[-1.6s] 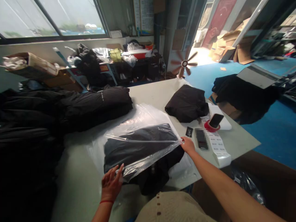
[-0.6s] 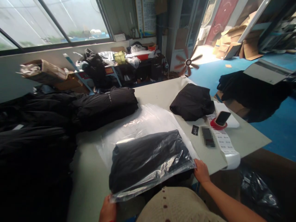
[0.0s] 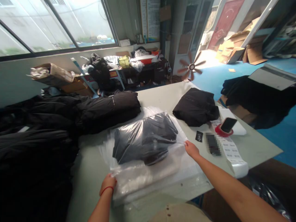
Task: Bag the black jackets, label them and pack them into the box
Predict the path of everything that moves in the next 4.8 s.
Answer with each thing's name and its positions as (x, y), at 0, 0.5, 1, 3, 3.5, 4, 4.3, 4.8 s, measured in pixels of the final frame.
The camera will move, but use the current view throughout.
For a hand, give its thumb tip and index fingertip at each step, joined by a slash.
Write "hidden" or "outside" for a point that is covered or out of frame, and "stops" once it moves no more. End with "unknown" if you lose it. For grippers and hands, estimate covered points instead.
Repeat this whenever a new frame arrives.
folded black jacket: (145, 141) (146, 152) (146, 152) (153, 150) (155, 146) stops
clear plastic bag: (146, 147) (147, 156) (146, 153) (153, 148) (154, 143) (155, 142) (155, 140) (154, 139)
left hand: (114, 174)/(116, 173) (113, 194)/(107, 178) (165, 171)/(159, 156) (140, 167)/(139, 171) (149, 171)/(146, 165) (150, 166)/(152, 161) (160, 178)/(163, 166) (159, 171)/(160, 163)
right hand: (184, 141)/(183, 142) (185, 144)/(183, 144) (176, 144)/(177, 145) (182, 147)/(185, 145) (175, 160)/(171, 151) (166, 157)/(164, 154) (164, 157)/(157, 149) (160, 147)/(158, 145)

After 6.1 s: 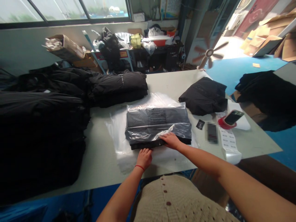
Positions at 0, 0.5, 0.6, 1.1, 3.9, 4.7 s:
left hand: (150, 156)/(153, 152) (157, 149)/(158, 147) (157, 148)/(158, 149) (157, 148)/(157, 151) unknown
right hand: (165, 144)/(159, 137) (164, 134)/(160, 128) (164, 136)/(159, 128) (163, 135)/(155, 133) (160, 140)/(155, 134) (160, 141)/(154, 134)

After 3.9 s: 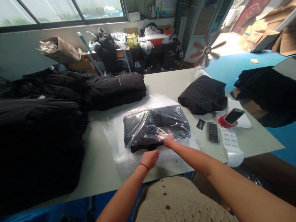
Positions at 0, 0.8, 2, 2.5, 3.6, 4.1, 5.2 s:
right hand: (161, 142)/(155, 136) (160, 143)/(155, 136) (166, 146)/(165, 141) (168, 150)/(167, 147) (167, 149)/(167, 149) (165, 142)/(165, 141) (164, 149)/(164, 141)

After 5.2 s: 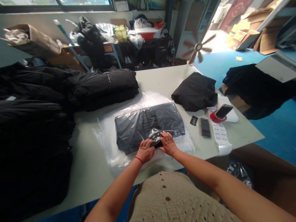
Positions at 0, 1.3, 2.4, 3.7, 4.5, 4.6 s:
left hand: (154, 150)/(154, 150) (149, 150)/(152, 150) (152, 142)/(149, 142) (151, 140)/(149, 142) (152, 142)/(149, 143) (152, 142)/(149, 143)
right hand: (159, 148)/(159, 139) (163, 147)/(162, 146) (160, 139)/(164, 139) (155, 141)/(157, 139) (154, 142)/(154, 143) (153, 143)/(154, 143)

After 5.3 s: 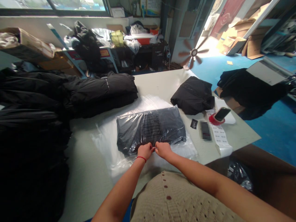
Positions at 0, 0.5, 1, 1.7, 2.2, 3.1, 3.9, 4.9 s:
right hand: (156, 149)/(157, 147) (155, 149)/(156, 150) (155, 150)/(156, 151) (154, 150)/(155, 151) (156, 152)/(157, 148) (163, 158)/(160, 146) (160, 146)/(162, 147) (170, 140)/(174, 141)

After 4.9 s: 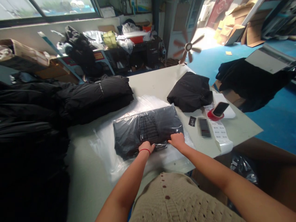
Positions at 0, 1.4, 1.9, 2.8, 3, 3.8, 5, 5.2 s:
thin adhesive backing strip: hidden (135, 167) (174, 188) hidden hidden hidden hidden hidden
left hand: (155, 145)/(150, 147) (120, 163)/(117, 166) (117, 163)/(117, 162) (119, 172)/(123, 172) (116, 169)/(119, 170) (120, 158)/(115, 158) (138, 150)/(138, 144) (155, 149)/(157, 143)
right hand: (168, 140)/(172, 141) (152, 166)/(152, 167) (182, 173)/(182, 170) (147, 157)/(146, 154) (146, 157)/(146, 153) (143, 150)/(147, 144) (175, 149)/(177, 143) (182, 147)/(184, 142)

